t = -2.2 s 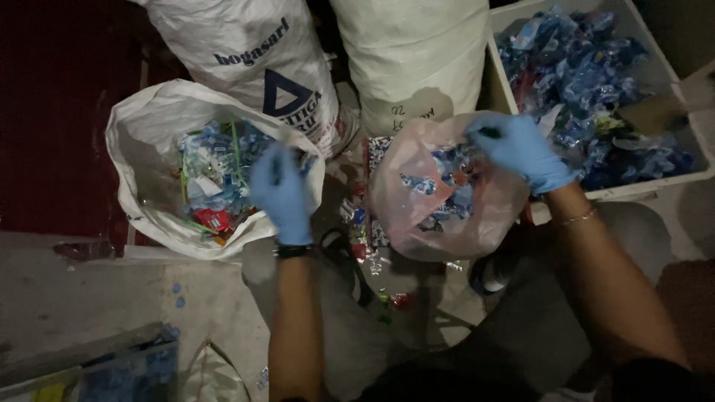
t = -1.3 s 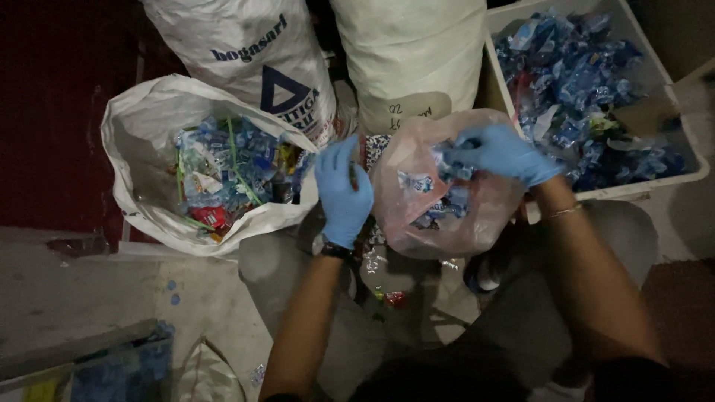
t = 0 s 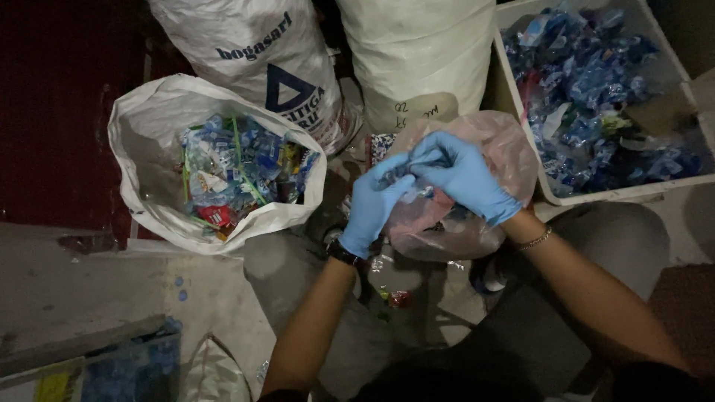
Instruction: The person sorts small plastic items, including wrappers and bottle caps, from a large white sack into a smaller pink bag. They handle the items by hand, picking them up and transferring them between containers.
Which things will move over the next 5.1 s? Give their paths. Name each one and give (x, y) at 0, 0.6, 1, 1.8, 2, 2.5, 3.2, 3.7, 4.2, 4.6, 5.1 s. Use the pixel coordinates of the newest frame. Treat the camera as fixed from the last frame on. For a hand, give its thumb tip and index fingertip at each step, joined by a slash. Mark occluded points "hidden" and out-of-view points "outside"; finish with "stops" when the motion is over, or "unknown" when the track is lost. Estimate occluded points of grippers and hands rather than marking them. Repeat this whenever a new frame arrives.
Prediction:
blue bottle label: (411, 165) (232, 157) hidden hidden hidden hidden hidden hidden hidden hidden hidden
blue bottle label: hidden (451, 164) (448, 170) (444, 135) (430, 139) (397, 169) (269, 159) hidden hidden hidden hidden
blue bottle label: hidden hidden hidden hidden hidden hidden hidden hidden (445, 152) (414, 169) (204, 162)
left hand: (409, 178)/(405, 154) (258, 164)/(240, 154) (271, 156)/(259, 142) (408, 181)/(415, 164) (410, 178)/(403, 161) (399, 173)/(390, 168) (298, 148)/(294, 137) (358, 167)/(366, 151) (426, 190)/(417, 158) (417, 177)/(408, 159) (220, 167)/(177, 157)
right hand: (417, 168)/(417, 149) (458, 156)/(454, 141) (446, 169)/(449, 162) (466, 127)/(466, 126) (450, 135)/(449, 134) (415, 172)/(418, 160) (452, 175)/(454, 162) (444, 175)/(451, 175) (464, 158)/(459, 151) (432, 170)/(434, 160) (473, 166)/(475, 162)

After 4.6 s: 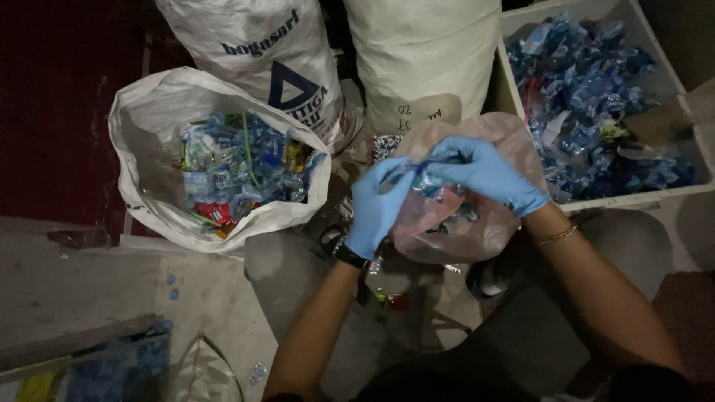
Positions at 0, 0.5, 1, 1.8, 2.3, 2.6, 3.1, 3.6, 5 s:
orange and white label: hidden hidden hidden (460, 157) (453, 162) (419, 182) (209, 165) (210, 178) (210, 178)
blue bottle label: (417, 169) (204, 158) hidden hidden hidden hidden hidden hidden hidden
blue bottle label: hidden hidden hidden hidden hidden hidden hidden (445, 189) (348, 150)
left hand: (420, 177)/(411, 158) (220, 164)/(178, 153) (336, 158)/(328, 125) (369, 169)/(375, 147) (395, 174)/(396, 154) (425, 188)/(413, 166) (225, 145)/(203, 138) (319, 153)/(322, 130) (335, 149)/(331, 140)
right hand: (435, 169)/(436, 159) (474, 167)/(475, 162) (457, 183)/(459, 180) (470, 150)/(466, 137) (456, 153)/(454, 141) (421, 183)/(423, 179) (454, 143)/(451, 151) (451, 197)/(454, 192) (460, 139)/(455, 137)

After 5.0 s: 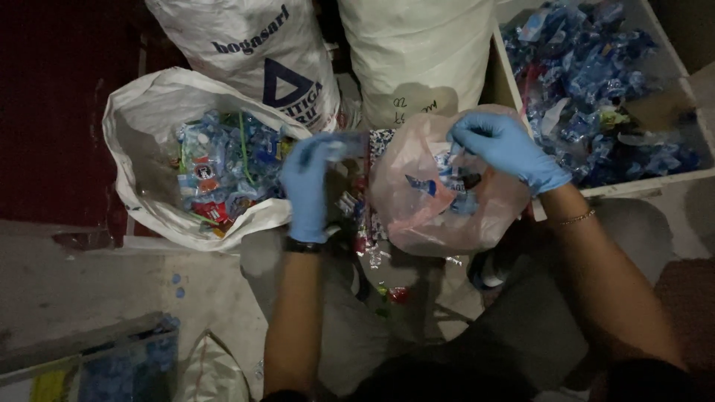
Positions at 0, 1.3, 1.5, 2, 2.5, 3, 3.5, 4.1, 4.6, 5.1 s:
dark brown ABC label: (471, 180) (462, 164) (472, 156) (438, 173) (441, 173) (426, 168) (406, 170) (422, 175) (411, 176) (407, 176)
left hand: (330, 144)/(327, 136) (381, 172)/(394, 156) (386, 172)/(399, 157) (421, 185)/(416, 166) (424, 192)/(419, 184) (418, 185)/(409, 179) (402, 173)/(395, 164) (409, 170)/(407, 152) (405, 177)/(396, 161) (412, 180)/(405, 156)
right hand: (456, 132)/(451, 130) (473, 123)/(471, 120) (489, 102)/(485, 111) (437, 146)/(439, 126) (454, 123)/(449, 129) (455, 127)/(467, 105) (403, 193)/(401, 148) (423, 171)/(412, 168) (409, 183)/(399, 165) (419, 176)/(410, 171)

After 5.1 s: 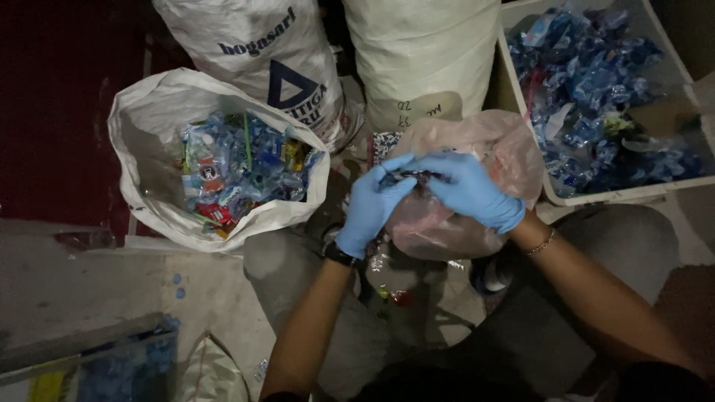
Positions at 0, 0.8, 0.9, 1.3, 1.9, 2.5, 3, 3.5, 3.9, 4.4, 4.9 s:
pink plastic bag: (465, 185) (465, 185) (465, 185) (461, 184) (454, 185) (457, 184) (453, 184) stops
dark brown ABC label: (411, 176) (218, 171) stops
blue and white bottle label: hidden hidden hidden hidden (449, 183) (446, 178) (443, 168) (438, 159) (435, 159) (362, 151) (223, 137)
blue bottle label: hidden hidden hidden hidden hidden hidden hidden hidden hidden (446, 179) (463, 167)
left hand: (416, 181)/(409, 156) (373, 175)/(351, 134) (432, 203)/(428, 155) (380, 187)/(384, 143) (384, 189)/(387, 155) (378, 195)/(396, 164) (372, 171)/(375, 145) (412, 187)/(433, 164) (438, 196)/(445, 191) (366, 156)/(357, 135) (238, 153)/(224, 152)
right hand: (423, 177)/(414, 172) (439, 187)/(445, 174) (431, 182)/(439, 176) (411, 209)/(411, 181) (450, 181)/(453, 173) (452, 167)/(468, 170) (458, 164)/(452, 156) (458, 164)/(449, 154) (450, 174)/(441, 169) (455, 166)/(444, 164) (472, 154)/(462, 152)

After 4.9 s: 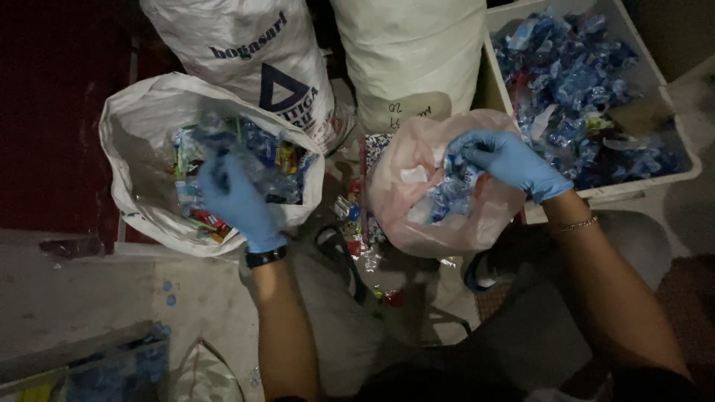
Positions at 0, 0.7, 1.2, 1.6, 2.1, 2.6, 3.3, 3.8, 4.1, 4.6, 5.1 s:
blue bottle label: (458, 168) (459, 163) (444, 167) (365, 156) (230, 150) hidden hidden hidden hidden hidden hidden
blue Aqua label: hidden hidden hidden hidden (457, 161) (459, 162) (444, 149) (407, 171) (232, 139) stops
left hand: (233, 154)/(218, 153) (342, 165)/(325, 146) (447, 195)/(457, 180) (353, 160)/(342, 155) (261, 158)/(226, 133) (329, 161)/(335, 138) (388, 178)/(398, 156) (389, 176)/(393, 166) (247, 159)/(218, 132) (319, 162)/(322, 137) (327, 164)/(329, 139)
right hand: (467, 154)/(457, 152) (468, 139)/(464, 127) (445, 146)/(437, 135) (453, 147)/(451, 137) (464, 185)/(469, 180) (466, 150)/(474, 140) (449, 137)/(446, 128) (438, 143)/(430, 138) (463, 150)/(468, 150) (456, 170)/(456, 162) (459, 156)/(461, 157)

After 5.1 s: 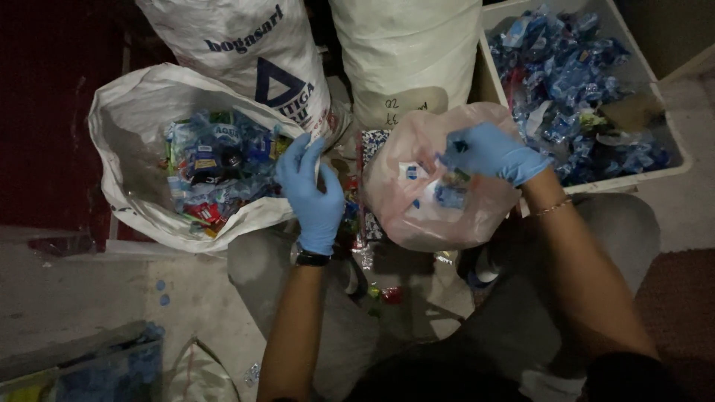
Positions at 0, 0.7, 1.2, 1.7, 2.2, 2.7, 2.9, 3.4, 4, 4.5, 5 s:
blue bottle label: (450, 163) (419, 132) (312, 127) (168, 165) (170, 170) (170, 170) (170, 170) (170, 170) (170, 170) (170, 170) hidden
blue and green Aqua label: (450, 195) (450, 195) (450, 195) (450, 195) (450, 195) (446, 199) (448, 203) (458, 157) (417, 167) (378, 163) (182, 182)
left hand: (322, 162)/(324, 136) (402, 179)/(393, 150) (307, 153)/(294, 150) (218, 167)/(194, 163) (273, 158)/(259, 133) (346, 172)/(358, 160) (347, 173)/(361, 159) (350, 168)/(364, 153) (404, 180)/(394, 161) (370, 168)/(364, 158) (256, 154)/(233, 138)
right hand: (452, 154)/(454, 154) (441, 130)/(439, 113) (455, 129)/(452, 124) (446, 167)/(446, 173) (442, 165)/(446, 166) (447, 191)/(449, 181) (444, 187)/(448, 182) (455, 157)/(457, 146) (421, 159)/(427, 149) (410, 148)/(415, 144) (425, 164)/(424, 160)

